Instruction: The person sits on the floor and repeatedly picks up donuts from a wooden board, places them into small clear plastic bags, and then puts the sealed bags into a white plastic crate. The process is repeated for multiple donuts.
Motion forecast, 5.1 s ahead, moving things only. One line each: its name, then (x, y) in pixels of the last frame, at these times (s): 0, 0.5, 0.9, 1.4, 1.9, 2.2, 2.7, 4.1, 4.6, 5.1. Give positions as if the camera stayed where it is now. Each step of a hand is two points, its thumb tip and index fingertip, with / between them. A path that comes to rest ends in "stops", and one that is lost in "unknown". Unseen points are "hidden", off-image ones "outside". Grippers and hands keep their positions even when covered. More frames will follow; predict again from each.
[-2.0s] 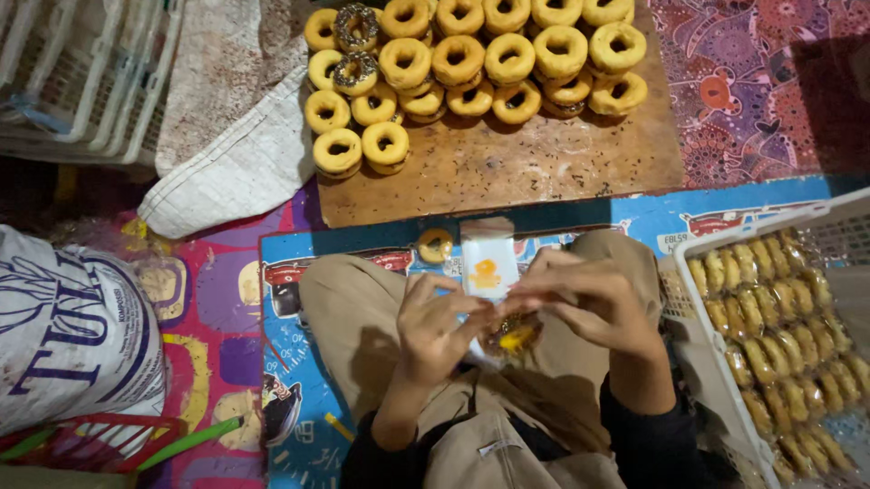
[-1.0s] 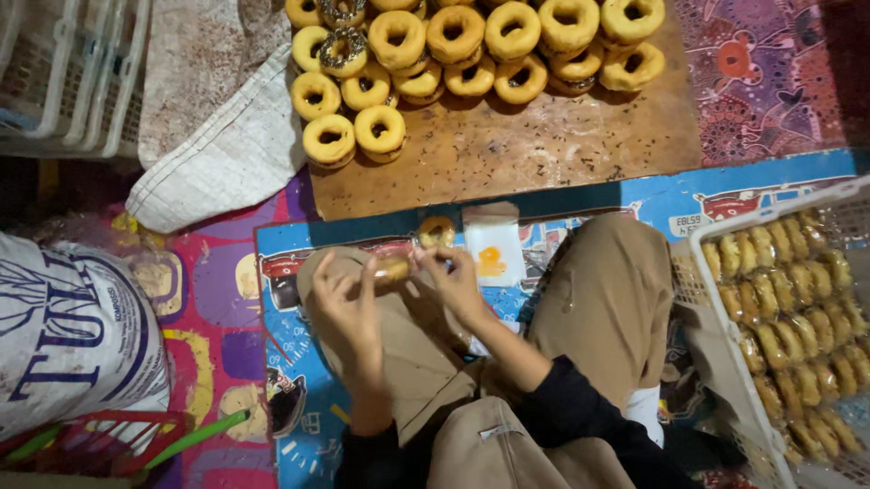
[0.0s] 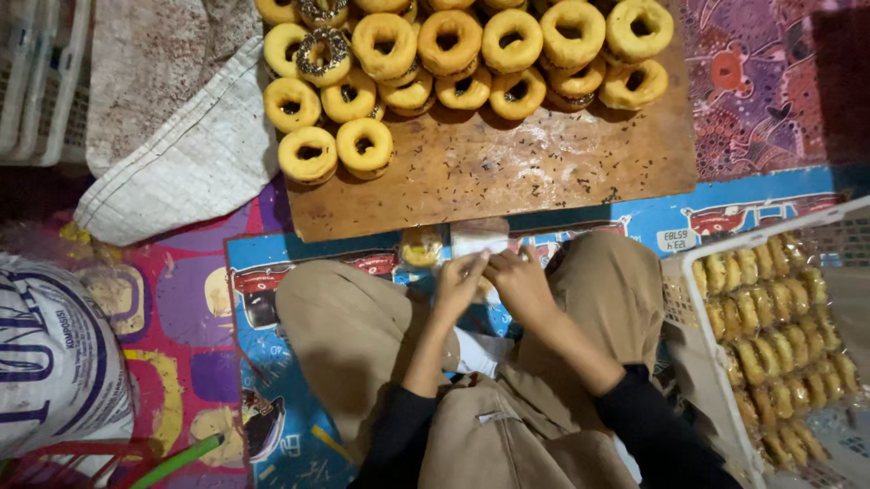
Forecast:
bagged donut: hidden hidden hidden hidden hidden hidden hidden (563, 318) outside hidden
bagged sprinkle donut: (421, 246) (421, 246) (421, 246) (421, 246) (421, 246) (421, 246) (421, 246) (554, 301) outside hidden
chocolate sprinkle donut: (364, 144) (364, 144) (354, 150) (398, 291) (501, 390) (497, 353) (426, 392) (555, 288) outside hidden
small clear plastic bag: (483, 276) (362, 279) (313, 292) (392, 286) (498, 385) (500, 357) (426, 387) (554, 288) outside hidden
left hand: (488, 259)/(492, 260) (310, 260)/(327, 253) (273, 285)/(288, 276) (355, 284)/(362, 243) (444, 333)/(451, 311) (501, 386)/(494, 386) (401, 331)/(395, 330) (510, 308)/(514, 287) (569, 295)/(578, 297) (490, 308)/(488, 300)
right hand: (497, 282)/(489, 274) (387, 293)/(386, 266) (349, 177)/(368, 128) (416, 329)/(412, 268) (496, 363)/(477, 341) (531, 399)/(520, 372) (549, 280)/(554, 269) (538, 322)/(548, 276) outside outside

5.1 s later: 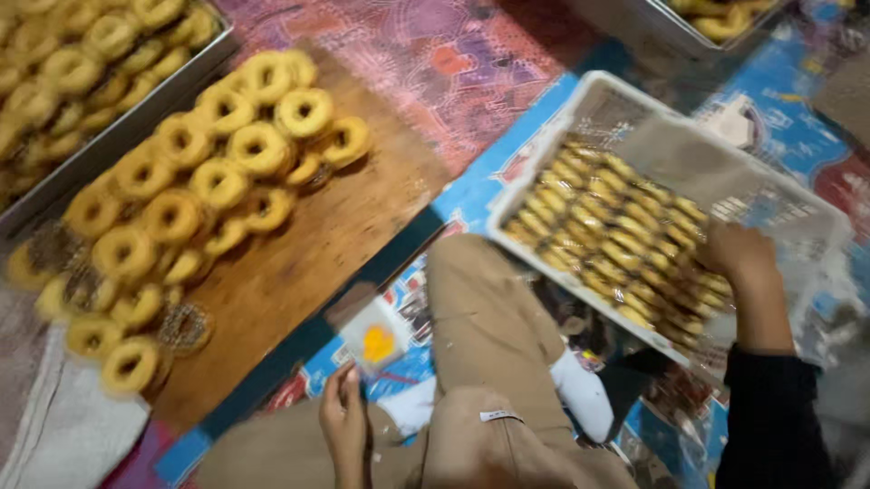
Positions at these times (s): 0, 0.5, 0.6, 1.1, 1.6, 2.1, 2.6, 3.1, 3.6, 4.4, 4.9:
chocolate sprinkle donut: (130, 364) (130, 364) (130, 364) (130, 364) (88, 384) (195, 367) (243, 430) (267, 400) (250, 444) (260, 430) (297, 431)
small clear plastic bag: (375, 337) (349, 350) (349, 348) (324, 347) (206, 480) (203, 467) (231, 433) (227, 439) (198, 475) (240, 447) (272, 466)
left hand: (351, 378)/(353, 369) (372, 372)/(335, 358) (369, 373)/(339, 357) (337, 374)/(339, 364) outside outside/(160, 473) (182, 469)/(169, 436) outside/(153, 458) outside (247, 447)/(256, 405) outside
right hand: (723, 215)/(743, 189) (342, 317)/(343, 312) (341, 326)/(345, 322) (347, 372)/(319, 352) (94, 427)/(69, 388) (176, 405)/(162, 357) (242, 464)/(222, 432) (261, 454)/(245, 423) (265, 479)/(242, 449) outside outside

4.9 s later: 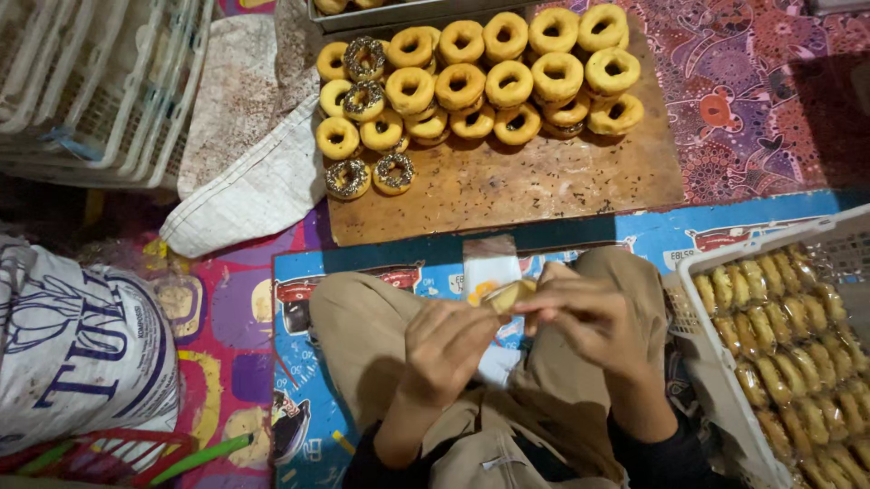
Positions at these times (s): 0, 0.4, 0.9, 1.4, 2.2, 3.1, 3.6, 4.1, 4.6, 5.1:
chocolate sprinkle donut: (507, 296) (481, 317) (477, 278) (475, 289) (464, 303) (421, 333) (396, 312) (443, 261) (447, 253) (447, 253)
small clear plastic bag: (506, 299) (488, 316) (477, 282) (474, 292) (465, 306) (421, 330) (396, 315) (442, 263) (448, 255) (448, 255)
small clear plastic bag: hidden hidden hidden hidden hidden (488, 282) (488, 282) (491, 292) (501, 294) (524, 288)
left hand: (493, 328)/(487, 320) (472, 340)/(471, 334) (468, 309)/(464, 301) (468, 320)/(463, 310) (469, 327)/(464, 319) (389, 282)/(392, 282) (374, 308)/(366, 321) (440, 261)/(430, 265) (500, 281)/(499, 281) (519, 294)/(518, 291)
right hand: (525, 322)/(515, 298) (539, 276)/(537, 263) (491, 311)/(477, 292) (497, 330)/(480, 313) (494, 347)/(477, 320) (537, 302)/(528, 264) (422, 314)/(421, 328) (506, 274)/(508, 267) (509, 309)/(499, 300) (544, 326)/(533, 307)

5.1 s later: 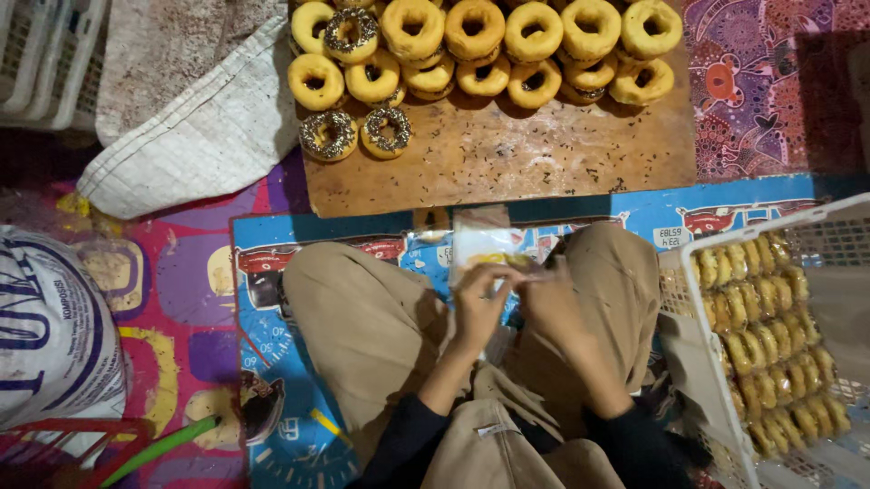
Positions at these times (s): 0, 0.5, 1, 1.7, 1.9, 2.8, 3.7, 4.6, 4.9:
chocolate sprinkle donut: (386, 132) (386, 132) (363, 120) (410, 261) (419, 274) (564, 346) (367, 264) (418, 229) (430, 221)
small clear plastic bag: (514, 265) (483, 249) (306, 253) (398, 252) (405, 264) (558, 344) (368, 268) (418, 232) (430, 223)
small clear plastic bag: hidden hidden hidden hidden hidden hidden (488, 262) (477, 260) (521, 233)
left hand: (510, 273)/(510, 271) (490, 241)/(481, 221) (264, 248)/(272, 232) (380, 251)/(381, 208) (397, 279)/(410, 206) (522, 364)/(514, 370) (345, 279)/(343, 282) (455, 237)/(449, 225) (537, 281)/(544, 255)
right hand: (526, 302)/(516, 282) (553, 298)/(548, 263) (355, 145)/(400, 104) (437, 298)/(431, 242) (458, 294)/(458, 267) (568, 378)/(553, 354) (393, 273)/(396, 283) (495, 246)/(491, 245) (499, 275)/(494, 244)

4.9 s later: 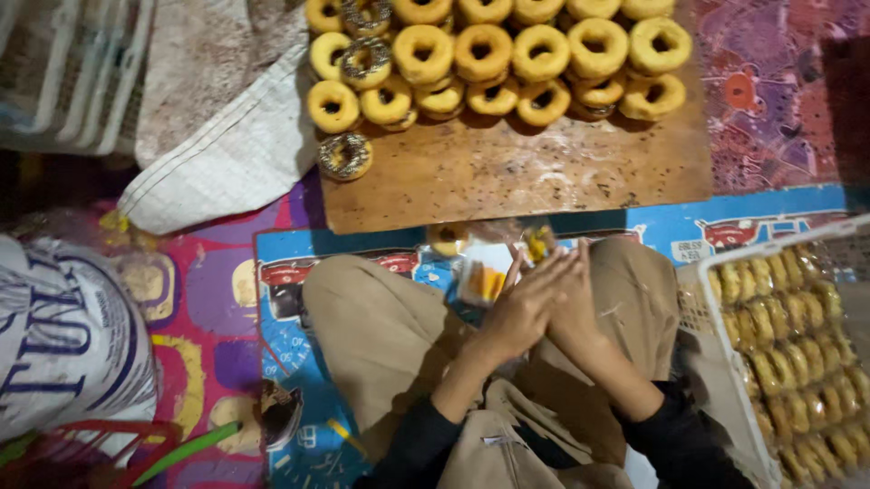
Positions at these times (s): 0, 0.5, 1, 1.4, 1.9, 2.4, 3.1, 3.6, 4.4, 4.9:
chocolate sprinkle donut: (345, 155) (345, 155) (409, 273) (421, 260) (505, 366) (536, 366) (378, 297) (444, 247) (448, 244) (451, 241)
chocolate sprinkle donut: (423, 53) (423, 53) (423, 53) (423, 53) (423, 53) (423, 53) (423, 53) (423, 53) (423, 53) (401, 46)
small clear plastic bag: (537, 247) (280, 283) (361, 268) (415, 259) (502, 362) (531, 371) (380, 302) (444, 249) (448, 246) (451, 244)
small clear plastic bag: hidden hidden hidden hidden hidden hidden (495, 281) (482, 278) (461, 246) (341, 276)
left hand: (554, 296)/(561, 270) (245, 287)/(255, 266) (322, 264)/(325, 233) (415, 262)/(422, 211) (466, 314)/(472, 300) (524, 380)/(508, 391) (362, 313)/(355, 316) (429, 247)/(417, 244) (418, 246)/(422, 210) (310, 266)/(320, 260)
right hand: (516, 290)/(509, 259) (349, 181)/(364, 130) (423, 291)/(437, 256) (451, 291)/(467, 264) (508, 360)/(500, 346) (534, 399)/(527, 387) (402, 297)/(404, 305) (497, 264)/(507, 254) (465, 313)/(457, 265) (395, 70)/(428, 45)

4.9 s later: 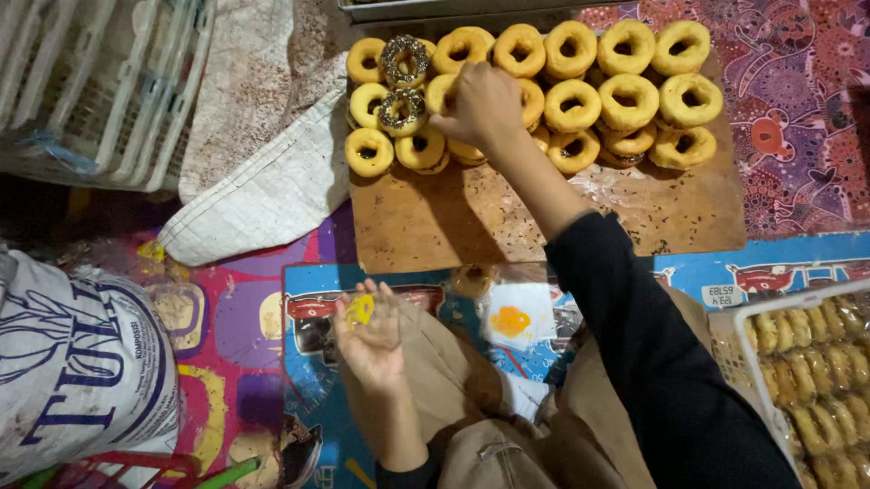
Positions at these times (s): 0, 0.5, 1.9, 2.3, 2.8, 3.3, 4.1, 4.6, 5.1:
chocolate sprinkle donut: (472, 278) (472, 278) (472, 278) (472, 278) (472, 278) (481, 311) (554, 307) (493, 289) (527, 316)
chocolate sprinkle donut: (443, 95) (474, 344) (503, 445) (431, 336) (504, 392) (561, 360) (770, 437) (789, 380) (836, 395)
small clear plastic bag: (472, 281) (472, 281) (472, 281) (472, 281) (472, 281) (481, 312) (553, 309) (493, 289) (527, 316)
small clear plastic bag: (368, 315) (437, 320) (501, 440) (432, 335) (500, 392) (560, 359) (767, 436) (787, 379) (836, 395)
left hand: (338, 302)/(348, 297) (409, 310)/(416, 291) (471, 416)/(463, 407) (403, 347)/(398, 345) (473, 351)/(458, 336) (488, 327)/(490, 283) (676, 376)/(660, 334) (483, 314)/(483, 287) (533, 337)/(525, 288)
right hand: (436, 117)/(469, 96) (483, 369)/(494, 327) (617, 332)/(621, 317) (454, 323)/(451, 327) (505, 393)/(502, 363) (560, 377)/(561, 343) (800, 440)/(821, 425) (796, 379)/(834, 395) (850, 414)/outside

